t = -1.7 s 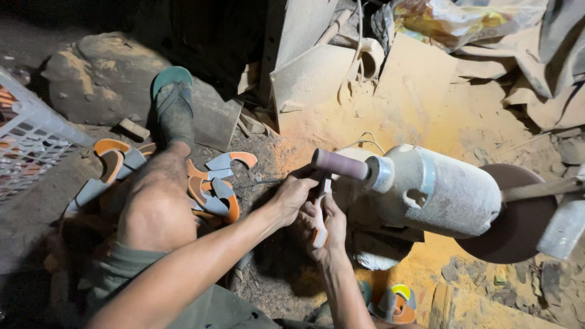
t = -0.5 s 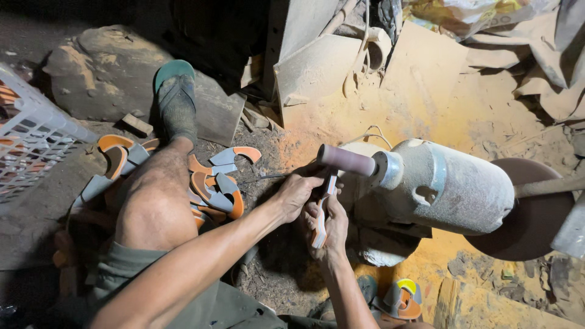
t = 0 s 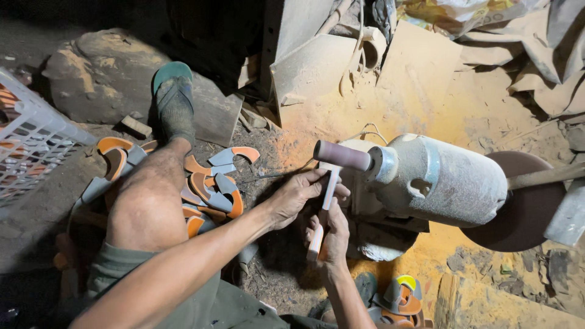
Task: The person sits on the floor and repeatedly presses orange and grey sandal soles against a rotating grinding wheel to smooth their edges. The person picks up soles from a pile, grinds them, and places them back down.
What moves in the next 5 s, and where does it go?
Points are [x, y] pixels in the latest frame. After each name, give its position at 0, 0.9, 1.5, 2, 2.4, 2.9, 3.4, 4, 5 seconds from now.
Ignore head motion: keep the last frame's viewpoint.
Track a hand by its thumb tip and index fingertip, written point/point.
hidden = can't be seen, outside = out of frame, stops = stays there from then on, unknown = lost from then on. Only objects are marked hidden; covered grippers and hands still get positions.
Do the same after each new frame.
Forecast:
orange and grey curved sole piece: [323, 212] [328, 185] [331, 216] [325, 197] [330, 188] [321, 212] hidden hidden hidden
heap of orange and grey sole pieces: [208, 190] [208, 190] [208, 190] [208, 190] [208, 190] [208, 190] [208, 190] [160, 217] [153, 219]
left hand: [326, 182]/[339, 186] [324, 151]/[328, 160] [327, 182]/[339, 181] [320, 167]/[330, 161] [328, 150]/[334, 145] [323, 182]/[330, 179] [223, 255]/[227, 250] [216, 221]/[209, 205] [202, 226]/[172, 232]
right hand: [337, 201]/[323, 211] [337, 178]/[330, 181] [343, 203]/[329, 208] [336, 180]/[320, 196] [329, 182]/[318, 187] [322, 201]/[314, 206] [363, 295]/[365, 291] [273, 276]/[276, 259] [206, 226]/[212, 205]

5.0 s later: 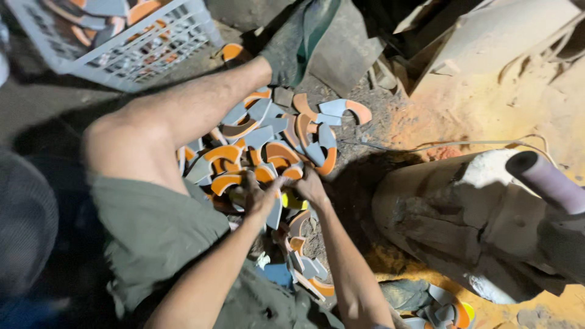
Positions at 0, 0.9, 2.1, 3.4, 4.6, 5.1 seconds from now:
heap of orange and grey sole pieces: [265, 160] [283, 158] [300, 155] [278, 147] [244, 143] [259, 143]
left hand: [281, 176]/[249, 167] [282, 234]/[306, 235] [302, 173]/[321, 150] [324, 200]/[331, 156] [223, 166]/[191, 158] [221, 161]/[223, 154]
right hand: [285, 177]/[295, 158] [308, 287]/[319, 252] [350, 216]/[359, 201] [337, 193]/[342, 175] [244, 174]/[234, 132] [244, 170]/[244, 147]

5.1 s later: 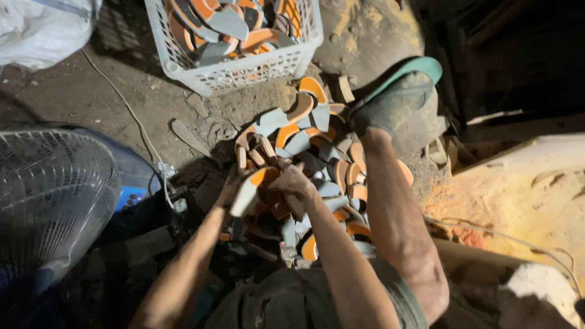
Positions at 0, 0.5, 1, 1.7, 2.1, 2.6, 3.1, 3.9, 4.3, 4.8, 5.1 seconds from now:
orange and grey curved sole piece: hidden [212, 240] [212, 240] [212, 240] [212, 240] [212, 240] [212, 240] [212, 240] [213, 213] [215, 174] [304, 234]
heap of orange and grey sole pieces: [302, 174] [300, 180] [314, 182] [361, 227] [361, 227] [301, 177] [310, 168] [302, 186] [400, 248] stops
left hand: [250, 169]/[253, 162] [328, 214]/[325, 198] [361, 245]/[359, 226] [319, 207]/[315, 190] [336, 200]/[333, 184] [264, 202]/[251, 190] [273, 197]/[263, 167] [321, 243]/[325, 230] [232, 203]/[234, 203] [215, 168]/[203, 158] [395, 328]/outside
right hand: [270, 188]/[277, 163] [337, 221]/[331, 205] [393, 268]/[389, 227] [273, 249]/[276, 237] [292, 247]/[294, 243] [380, 241]/[385, 225] [286, 219]/[284, 186] [316, 212]/[319, 185] [364, 236]/[367, 213] [390, 285]/[391, 269] outside/[452, 307]

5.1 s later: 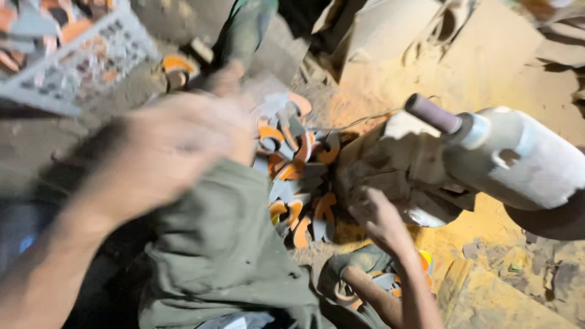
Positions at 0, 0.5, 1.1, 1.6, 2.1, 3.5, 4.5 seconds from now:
orange and grey curved sole piece: [218, 187] [372, 203] [370, 196] [376, 195] [373, 196] [388, 157] [366, 196]
left hand: [213, 152]/[215, 145] [369, 192]/[384, 177] [380, 178]/[385, 186] [390, 178]/[393, 187] [386, 178]/[388, 188] [388, 140]/[393, 143] [369, 179]/[377, 181]
right hand: [359, 214]/[358, 190] [359, 223]/[354, 220] [347, 209]/[352, 201] [353, 213]/[356, 201] [350, 211]/[354, 202] [371, 183]/[365, 191] [349, 207]/[354, 198]

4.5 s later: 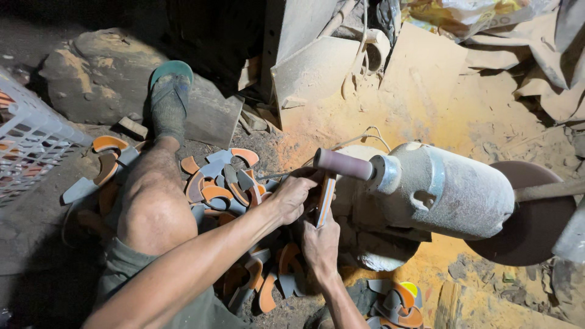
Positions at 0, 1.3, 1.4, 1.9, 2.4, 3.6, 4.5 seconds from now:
orange and grey curved sole piece: [325, 199] [326, 191] [326, 188] [336, 147] [327, 181] [326, 190] [324, 188]
left hand: [321, 182]/[331, 181] [325, 177]/[334, 167] [326, 165]/[333, 160] [328, 132]/[329, 134] [325, 156]/[329, 154] [324, 168]/[331, 166] [318, 161]/[333, 159]
right hand: [310, 218]/[313, 206] [299, 212]/[296, 211] [304, 208]/[302, 211] [324, 192]/[315, 186] [305, 200]/[305, 204] [290, 204]/[288, 205] [288, 198]/[287, 197]

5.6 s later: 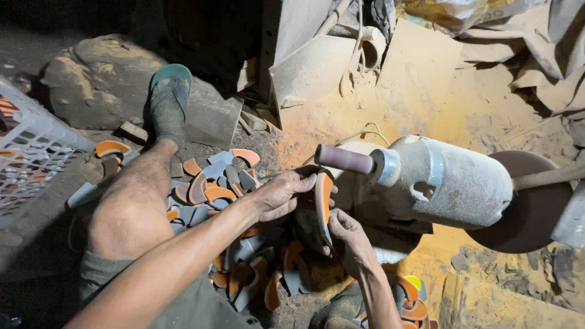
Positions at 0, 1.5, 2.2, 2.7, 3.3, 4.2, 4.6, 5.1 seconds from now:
orange and grey curved sole piece: [323, 203] [330, 180] [333, 191] [331, 205] [328, 200] [327, 174] [322, 186] [320, 203]
left hand: [316, 175]/[332, 183] [323, 138]/[328, 132] [321, 148]/[333, 151] [317, 184]/[333, 181] [320, 175]/[335, 183] [324, 127]/[326, 135] [320, 143]/[324, 137] [316, 172]/[325, 171]
right hand: [332, 215]/[325, 224] [339, 181]/[327, 189] [344, 191]/[335, 206] [346, 217]/[346, 229] [339, 211]/[333, 224] [329, 185]/[323, 186] [330, 185]/[321, 191] [329, 207]/[319, 217]

